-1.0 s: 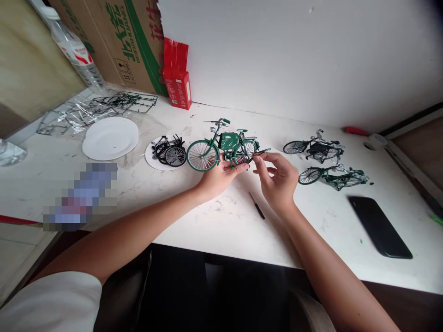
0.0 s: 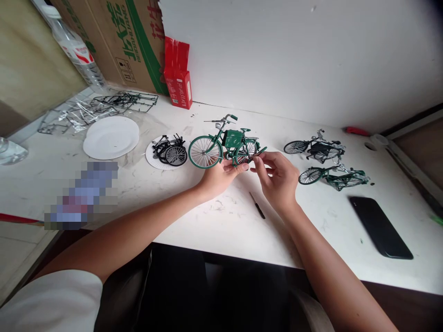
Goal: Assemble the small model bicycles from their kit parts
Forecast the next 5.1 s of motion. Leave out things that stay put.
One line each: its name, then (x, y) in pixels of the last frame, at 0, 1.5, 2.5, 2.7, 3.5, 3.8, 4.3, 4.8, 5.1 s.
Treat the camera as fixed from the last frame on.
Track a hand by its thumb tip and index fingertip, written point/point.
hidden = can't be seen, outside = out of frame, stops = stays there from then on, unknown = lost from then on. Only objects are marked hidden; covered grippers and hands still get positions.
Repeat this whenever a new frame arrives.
left hand: (253, 163)/(250, 148) (254, 165)/(250, 153) (253, 165)/(249, 152) (253, 166)/(250, 153) (256, 166)/(251, 152) (255, 168)/(251, 154) (256, 168)/(250, 154) (253, 165)/(245, 160) (253, 165)/(245, 162)

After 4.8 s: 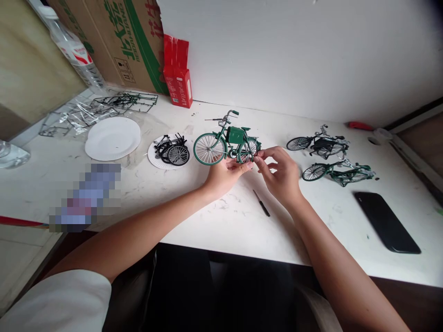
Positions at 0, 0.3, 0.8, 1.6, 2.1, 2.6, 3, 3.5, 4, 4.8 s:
green model bicycle: (228, 144) (228, 143) (231, 143) (230, 142) (231, 143) (233, 145) (230, 142) (231, 143) (233, 144) (240, 152)
small green model bag: (236, 135) (236, 134) (239, 135) (237, 135) (240, 136) (242, 138) (238, 134) (239, 134) (241, 137) (247, 144)

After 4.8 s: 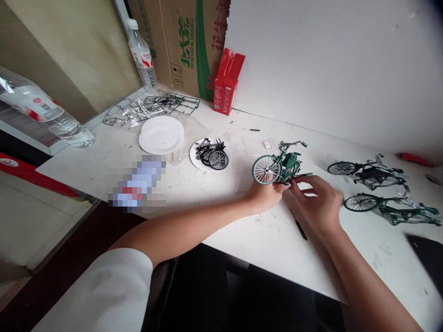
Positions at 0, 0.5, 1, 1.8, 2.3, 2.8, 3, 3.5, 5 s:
green model bicycle: (280, 168) (283, 171) (289, 174) (281, 171) (271, 162) (276, 159) (281, 158) (282, 158) (278, 158)
small green model bag: (290, 161) (292, 165) (296, 167) (292, 167) (275, 153) (281, 151) (288, 151) stops
left hand: (294, 186)/(291, 182) (292, 184)/(297, 179) (287, 187)/(293, 185) (290, 182)/(293, 176) (289, 175)/(282, 165) (292, 175)/(283, 165) (291, 175)/(286, 174) (295, 173)/(289, 173) (289, 182)/(285, 174)
right hand: (291, 181)/(291, 182) (292, 181)/(293, 177) (292, 182)/(293, 176) (292, 180)/(295, 178) (299, 177)/(304, 175) (304, 176)/(306, 173) (302, 176)/(305, 176) (299, 177)/(300, 175) (292, 180)/(291, 178)

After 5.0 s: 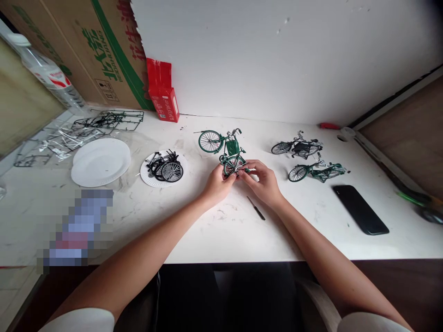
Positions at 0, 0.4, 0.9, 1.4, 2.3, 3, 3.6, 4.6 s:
green model bicycle: (226, 154) (227, 155) (234, 155) (236, 152) (242, 145) (238, 147) stops
small green model bag: (233, 147) (234, 148) (242, 150) (243, 146) (250, 142) (247, 143) stops
left hand: (240, 173)/(237, 166) (246, 176)/(240, 169) (247, 182)/(240, 171) (246, 176)/(241, 166) (245, 171)/(241, 172) (245, 172)/(240, 175) (245, 173)/(242, 175) (243, 172)/(238, 176)
right hand: (240, 172)/(240, 170) (247, 165)/(246, 166) (245, 176)/(243, 168) (246, 170)/(249, 160) (250, 167)/(256, 157) stops

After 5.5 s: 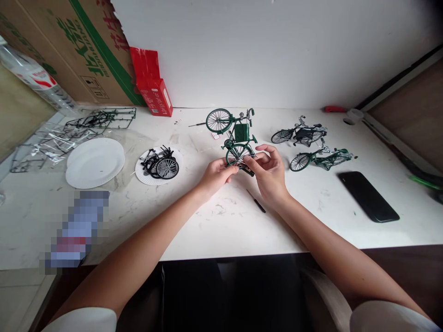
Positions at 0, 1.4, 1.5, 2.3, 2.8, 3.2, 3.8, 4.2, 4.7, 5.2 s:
green model bicycle: (234, 137) (241, 133) (239, 133) (241, 133) (247, 135) (245, 135) (249, 137) stops
small green model bag: (242, 132) (251, 131) (248, 130) (248, 132) (256, 136) hidden hidden hidden hidden hidden
left hand: (240, 169)/(236, 168) (242, 160)/(237, 165) (241, 159)/(236, 164) (239, 161)/(234, 162) (237, 159)/(233, 161) (234, 155)/(231, 159) (242, 160)/(236, 164) (238, 164)/(234, 169) (239, 163)/(235, 169) (241, 166)/(234, 171)
right hand: (246, 158)/(258, 150) (246, 158)/(259, 150) (246, 157)/(259, 150) (243, 162)/(240, 161) (241, 163)/(243, 164) (258, 147)/(255, 173) (246, 153)/(247, 161) (248, 153)/(248, 162) stops

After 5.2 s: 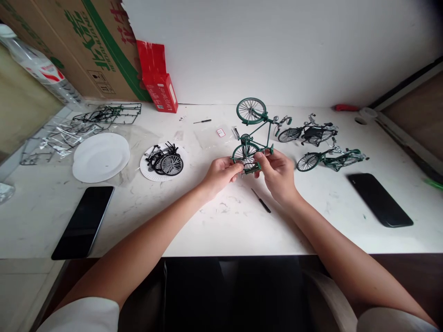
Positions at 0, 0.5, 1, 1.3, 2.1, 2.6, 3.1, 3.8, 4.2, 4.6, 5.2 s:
green model bicycle: (255, 136) (254, 137) (254, 136) (253, 136) (230, 146) (224, 145) (231, 150) (243, 157) (252, 154) (249, 165) (248, 164)
small green model bag: hidden hidden hidden hidden (274, 170) (274, 168) (269, 148) (253, 155) (258, 153) (251, 164) (249, 161)
left hand: (247, 164)/(240, 169) (244, 166)/(238, 170) (243, 165)/(238, 169) (243, 168)/(238, 169) (242, 155)/(238, 151) (237, 152)/(228, 138) (244, 157)/(238, 146) (260, 174)/(251, 157) (238, 149)/(235, 137) (247, 173)/(234, 160) (249, 167)/(242, 160)
right hand: (256, 152)/(257, 162) (256, 154)/(258, 162) (255, 153)/(258, 163) (255, 154)/(258, 163) (278, 139)/(268, 150) (265, 172)/(266, 167) (272, 148)/(275, 142) (258, 157)/(263, 153) (263, 157)/(266, 151) (254, 169)/(255, 161) (265, 161)/(266, 147)

